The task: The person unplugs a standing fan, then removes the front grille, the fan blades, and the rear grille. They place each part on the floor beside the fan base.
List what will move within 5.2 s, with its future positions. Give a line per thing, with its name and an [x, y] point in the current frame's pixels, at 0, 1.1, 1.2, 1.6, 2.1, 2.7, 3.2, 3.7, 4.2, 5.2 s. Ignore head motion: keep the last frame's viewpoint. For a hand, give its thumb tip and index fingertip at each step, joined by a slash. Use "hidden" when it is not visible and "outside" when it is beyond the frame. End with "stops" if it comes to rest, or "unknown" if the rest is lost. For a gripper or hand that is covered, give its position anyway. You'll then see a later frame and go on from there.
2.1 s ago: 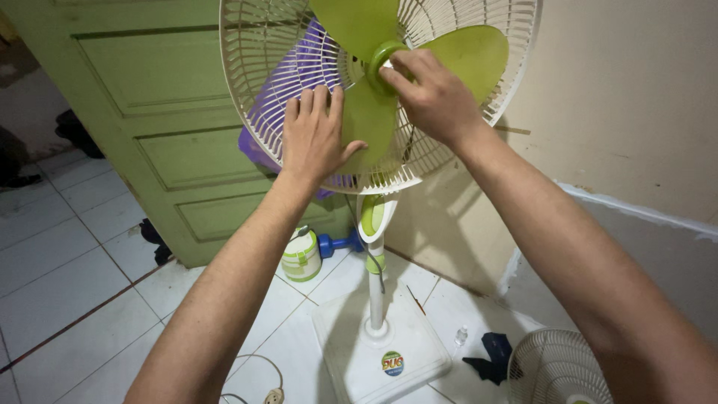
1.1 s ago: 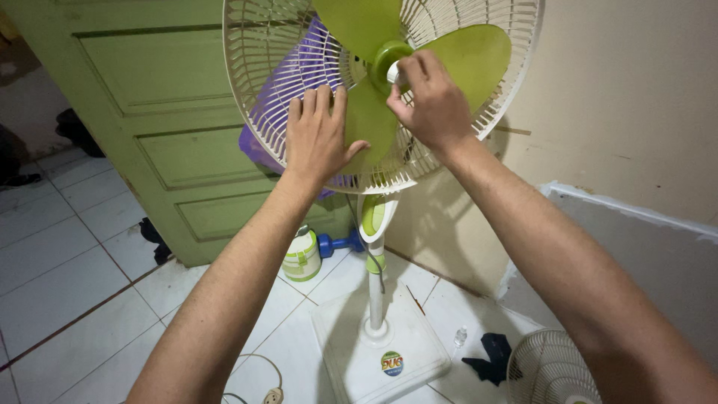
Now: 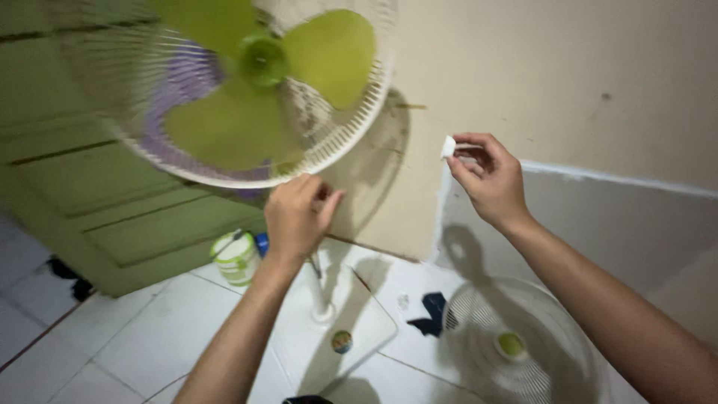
small white blade cap: [448, 147] [532, 329] [527, 324] [514, 329] [501, 326] hidden hidden [509, 330] stops
front grille with green center badge: [512, 345] [503, 357] [501, 354] [495, 351] [494, 347] [502, 346] stops
left hand: [343, 194]/[328, 192] [430, 359]/[419, 351] [427, 354]/[426, 351] [422, 351]/[420, 346] [423, 348]/[418, 345] [437, 316]/[425, 299] [397, 260]/[383, 237] [291, 205]/[265, 176] [251, 92]/[213, 61] [254, 74]/[245, 67]
right hand: [451, 162]/[454, 140] [533, 337]/[535, 328] [527, 333]/[530, 324] [512, 336]/[516, 324] [499, 334]/[504, 326] [511, 315]/[516, 307] [485, 260]/[491, 247] [391, 173]/[395, 157] [295, 65]/[293, 21] [281, 63]/[273, 35]

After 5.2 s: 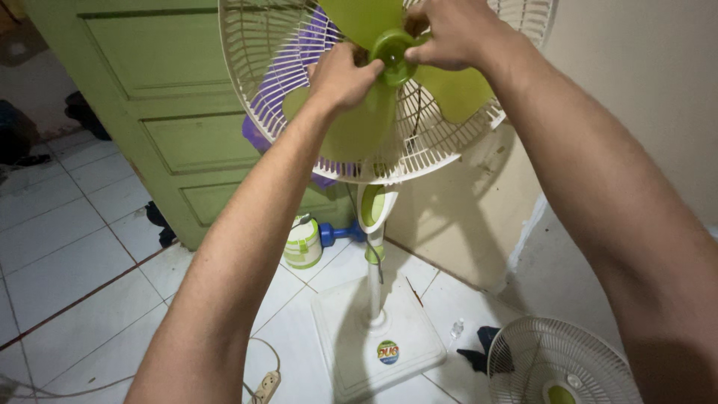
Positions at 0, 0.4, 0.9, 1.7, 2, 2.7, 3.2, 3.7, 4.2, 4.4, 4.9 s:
green three-blade fan propeller: [394, 57] [398, 58] [399, 61] [407, 78] [439, 108] [567, 212] [621, 314] [642, 300] [652, 329] [647, 330] [612, 338]
left hand: [383, 66]/[373, 58] [386, 63]/[373, 59] [385, 67]/[375, 60] [393, 83]/[388, 73] [421, 114]/[415, 103] [547, 210]/[537, 192] [596, 310]/[584, 281] [594, 300]/[612, 284] [601, 323]/[611, 317] [599, 327]/[612, 319] [560, 346]/[556, 337]
right hand: [412, 59]/[410, 30] [415, 57]/[410, 36] [418, 61]/[418, 36] [428, 79]/[428, 55] [455, 115]/[457, 88] [582, 222]/[586, 194] [650, 325]/[651, 293] [714, 339]/[658, 333] [657, 352]/[619, 343] [643, 351]/[615, 346] [620, 360]/[605, 350]

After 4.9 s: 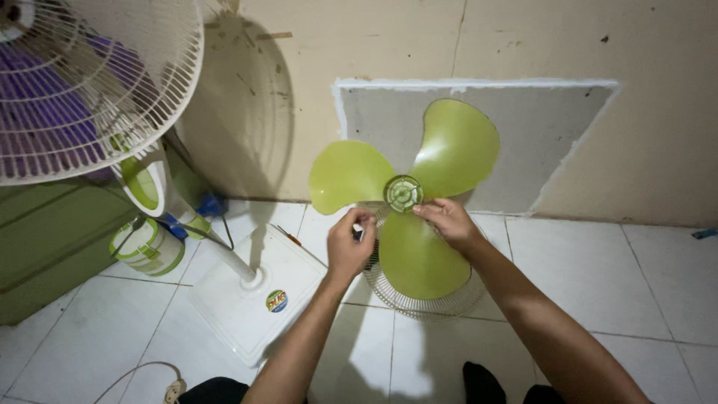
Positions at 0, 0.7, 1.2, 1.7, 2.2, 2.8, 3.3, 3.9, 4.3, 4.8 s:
green three-blade fan propeller: [403, 194] [416, 199] [415, 224] [416, 243] [415, 247] [412, 239] stops
white rear fan grille: [28, 28] [28, 28] [28, 28] [28, 28] [28, 28] [28, 28] [28, 28] [28, 28] [28, 28] outside
left hand: [370, 220]/[367, 215] [400, 213]/[401, 212] [405, 234]/[405, 237] [407, 253]/[407, 256] [408, 252]/[407, 254] [384, 243]/[378, 242] [323, 204]/[309, 190] [172, 188]/[145, 168] [67, 178]/[21, 156] outside
right hand: [418, 207]/[412, 205] [429, 212]/[423, 211] [424, 235]/[420, 237] [424, 249]/[421, 253] [423, 256]/[420, 258] [414, 247]/[417, 237] [378, 205]/[379, 189] [299, 175]/[299, 151] [248, 139]/[246, 111] [220, 38]/[234, 24]

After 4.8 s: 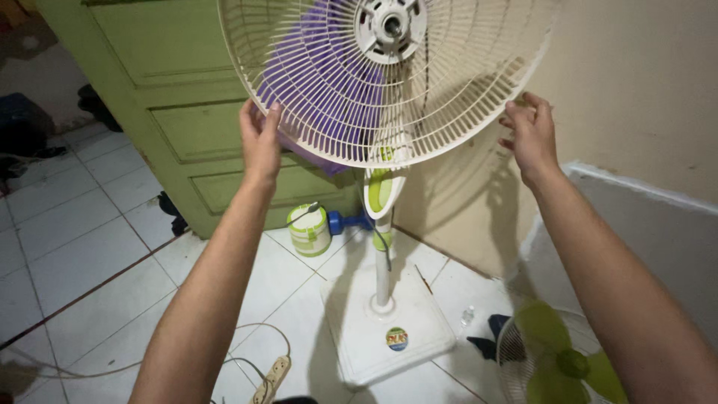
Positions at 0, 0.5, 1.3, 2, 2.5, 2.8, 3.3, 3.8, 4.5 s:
white rear fan grille: [390, 25] [391, 33] [402, 33] [395, 28] [397, 25] stops
left hand: [274, 104]/[256, 95] [287, 117]/[293, 109] [291, 114]/[303, 111] [305, 35]/outside outside outside outside [248, 2]/outside [249, 1]/outside
right hand: [512, 105]/[523, 95] [498, 105]/[492, 92] [440, 79]/[467, 51] [381, 43]/[405, 9] [383, 43]/[405, 6] [385, 45]/[407, 6] [385, 41]/[408, 10] [398, 55]/[396, 19] [404, 62]/[400, 17]

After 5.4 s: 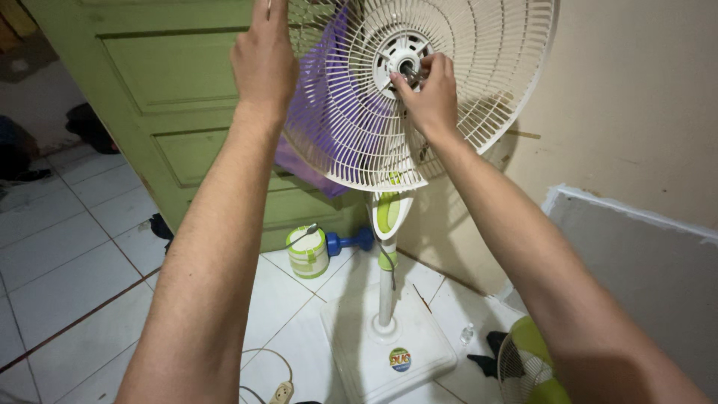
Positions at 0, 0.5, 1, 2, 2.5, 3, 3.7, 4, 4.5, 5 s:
right hand: [393, 78]/[424, 62] [393, 87]/[418, 54] [394, 84]/[413, 56] [394, 82]/[411, 50] [397, 85]/[409, 48] [402, 86]/[408, 44] [397, 84]/[407, 49] [391, 71]/[420, 48] stops

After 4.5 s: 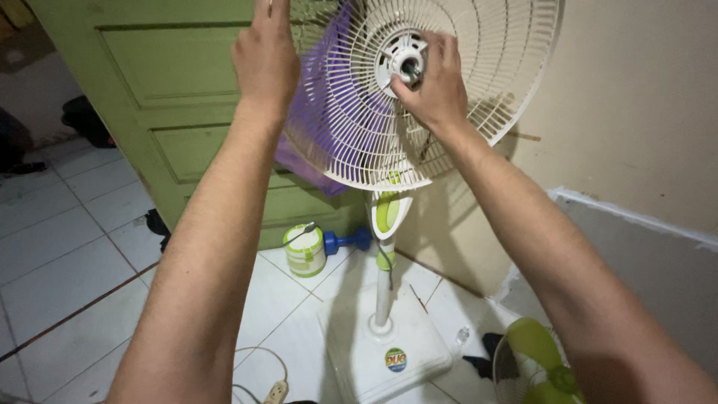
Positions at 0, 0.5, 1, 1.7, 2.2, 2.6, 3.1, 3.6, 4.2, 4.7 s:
white plastic ring nut: [408, 66] [406, 68] [409, 66] [406, 67] [420, 73] [440, 91] [497, 100] [519, 147] [581, 256] [612, 352]
left hand: [273, 37]/outside [270, 40]/outside [271, 36]/outside [276, 36]/outside [275, 34]/outside [289, 34]/outside [278, 57]/[249, 29] [304, 117]/[260, 81] [494, 254]/[495, 244] [557, 339]/[544, 318]
right hand: [401, 82]/[420, 44] [392, 84]/[422, 45] [395, 79]/[423, 47] [411, 89]/[409, 53] [421, 95]/[432, 54] [434, 112]/[452, 71] [506, 100]/[498, 89] [524, 151]/[525, 133] [572, 272]/[593, 246] [603, 363]/[626, 348]

